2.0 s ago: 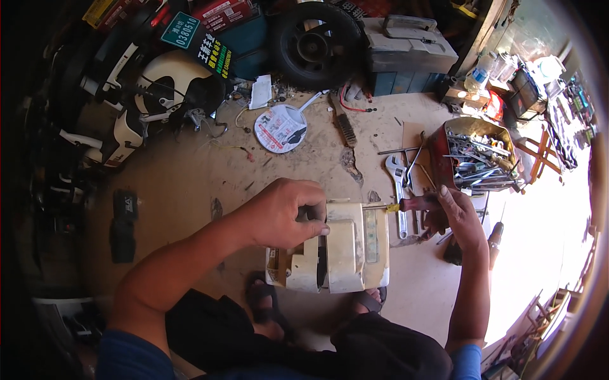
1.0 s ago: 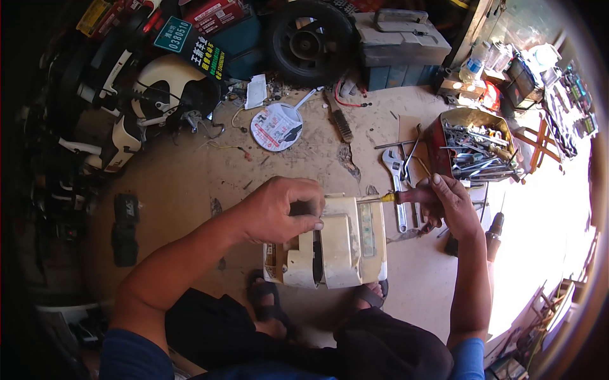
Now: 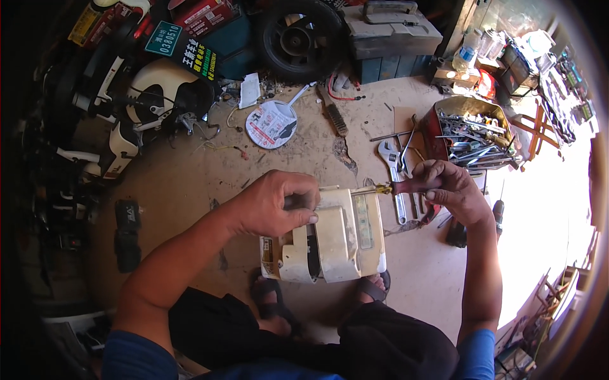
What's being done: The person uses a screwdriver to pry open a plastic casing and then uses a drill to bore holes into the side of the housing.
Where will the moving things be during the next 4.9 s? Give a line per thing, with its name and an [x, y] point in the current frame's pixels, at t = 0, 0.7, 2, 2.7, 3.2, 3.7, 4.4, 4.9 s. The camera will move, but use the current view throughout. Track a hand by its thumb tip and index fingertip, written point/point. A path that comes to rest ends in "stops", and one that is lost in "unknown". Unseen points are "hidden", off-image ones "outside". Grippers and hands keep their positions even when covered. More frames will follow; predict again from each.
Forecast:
right hand: [427, 188]/[420, 171] [428, 174]/[423, 176] [432, 171]/[418, 166] [428, 176]/[422, 175] [431, 172]/[423, 169] [434, 165]/[417, 166] [432, 171]/[423, 166] [427, 173]/[420, 156]

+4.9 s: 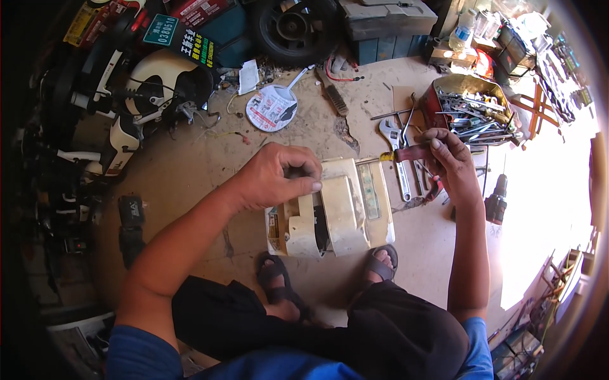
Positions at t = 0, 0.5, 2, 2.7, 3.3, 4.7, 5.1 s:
cream plastic battery casing: [329, 209] [329, 209] [328, 207] [394, 211] [397, 217] [318, 201] [325, 196]
screwdriver with maroon and yellow handle: [396, 155] [395, 156] [400, 260] stops
left hand: [315, 189]/[308, 185] [314, 190]/[307, 186] [276, 158]/[296, 167] [391, 177]/[382, 164] [429, 212]/[418, 170] [283, 172]/[289, 157] [288, 175]/[288, 153]
right hand: [431, 143]/[424, 128] [433, 140]/[422, 133] [409, 176]/[395, 162] [447, 192]/[432, 184] [455, 197]/[442, 184] [366, 178]/[362, 167] [372, 175]/[364, 168]

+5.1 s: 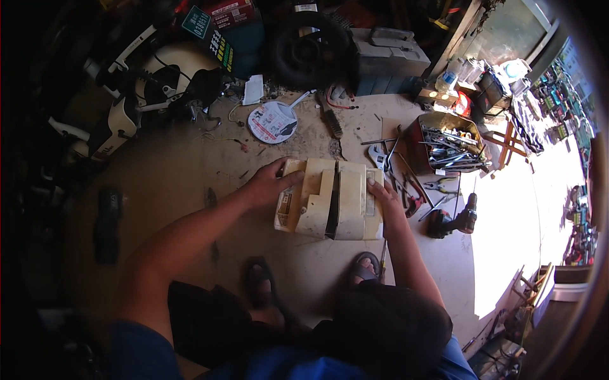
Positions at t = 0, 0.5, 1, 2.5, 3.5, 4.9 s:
cream plastic battery casing: [329, 199] [333, 202] [336, 205] [333, 204] [340, 203] [342, 202]
cordless drill: [459, 220] [459, 220] [459, 220] [459, 220] [455, 220] [417, 204]
left hand: [301, 177]/[297, 160] [326, 235]/[333, 174] [324, 235]/[338, 176] [324, 194]/[334, 166] [317, 198]/[328, 169] [319, 195]/[332, 176]
right hand: [371, 184]/[363, 179] [356, 202]/[383, 165] [338, 228]/[356, 176] [367, 181]/[372, 162] [446, 219]/[450, 214] [414, 201]/[405, 201]

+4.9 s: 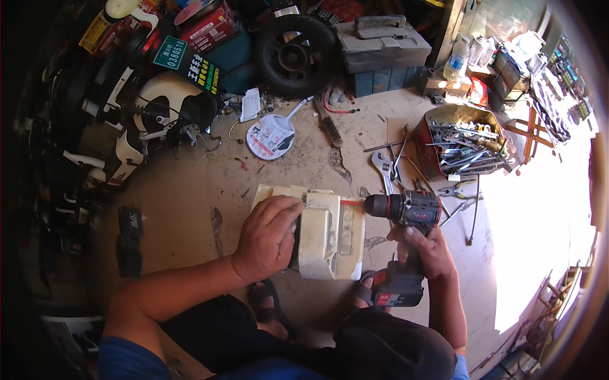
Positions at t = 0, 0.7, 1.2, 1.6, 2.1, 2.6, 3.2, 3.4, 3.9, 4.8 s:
cream plastic battery casing: [312, 234] [310, 232] [310, 230] [299, 194] [318, 231] [323, 228] [320, 234] [320, 234] [310, 236] [305, 237]
cordless drill: [407, 233] [405, 231] [402, 215] [403, 215] [403, 217] [402, 218] [391, 220] [392, 220] [388, 222] [387, 220]
left hand: [287, 227]/[299, 206] [288, 229]/[302, 204] [288, 232]/[303, 206] [304, 248]/[305, 213] [288, 230]/[306, 208] [287, 230]/[307, 204] [293, 231]/[309, 187] [295, 230]/[313, 188] [299, 229]/[314, 189] [299, 232]/[318, 189]

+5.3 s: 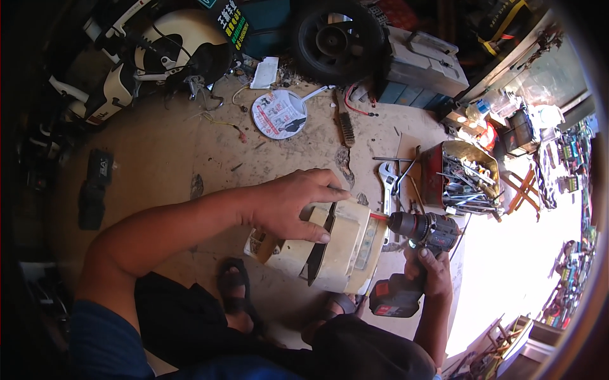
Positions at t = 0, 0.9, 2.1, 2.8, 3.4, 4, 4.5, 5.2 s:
cordless drill: [421, 250] [422, 250] [423, 247] [423, 247] [420, 248] [446, 295] [439, 304] [429, 305]
left hand: [319, 241]/[346, 194] [325, 241]/[340, 200] [326, 243]/[341, 197] [325, 243]/[339, 196] [320, 239]/[333, 194] [312, 234]/[329, 189] [306, 224]/[322, 186] [301, 222]/[318, 183]
right hand: [423, 248]/[413, 244] [421, 247]/[412, 248] [421, 246]/[412, 247] [421, 245]/[411, 245] [422, 245]/[413, 242] [442, 287]/[450, 285] [414, 299]/[423, 302] [389, 237]/[395, 232]

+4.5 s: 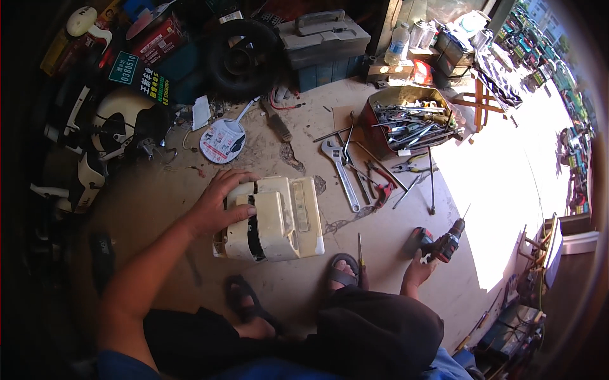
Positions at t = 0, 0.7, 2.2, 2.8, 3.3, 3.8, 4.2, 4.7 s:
cordless drill: [440, 245] [425, 250] stops
screwdriver with red and black handle: [383, 198] [383, 198] [254, 176] [245, 176] [227, 152] [309, 163] [235, 157] [238, 154]
left hand: [251, 214]/[254, 179] [247, 213]/[251, 178] [267, 211]/[264, 166] [259, 212]/[261, 169] [258, 212]/[256, 169] stops
right hand: [418, 251]/[429, 251] [361, 204]/[366, 197] [263, 181]/[280, 156] [248, 178]/[271, 159] [225, 164]/[242, 155] [316, 160]/[328, 145] [231, 155]/[251, 143] [228, 140]/[251, 132]

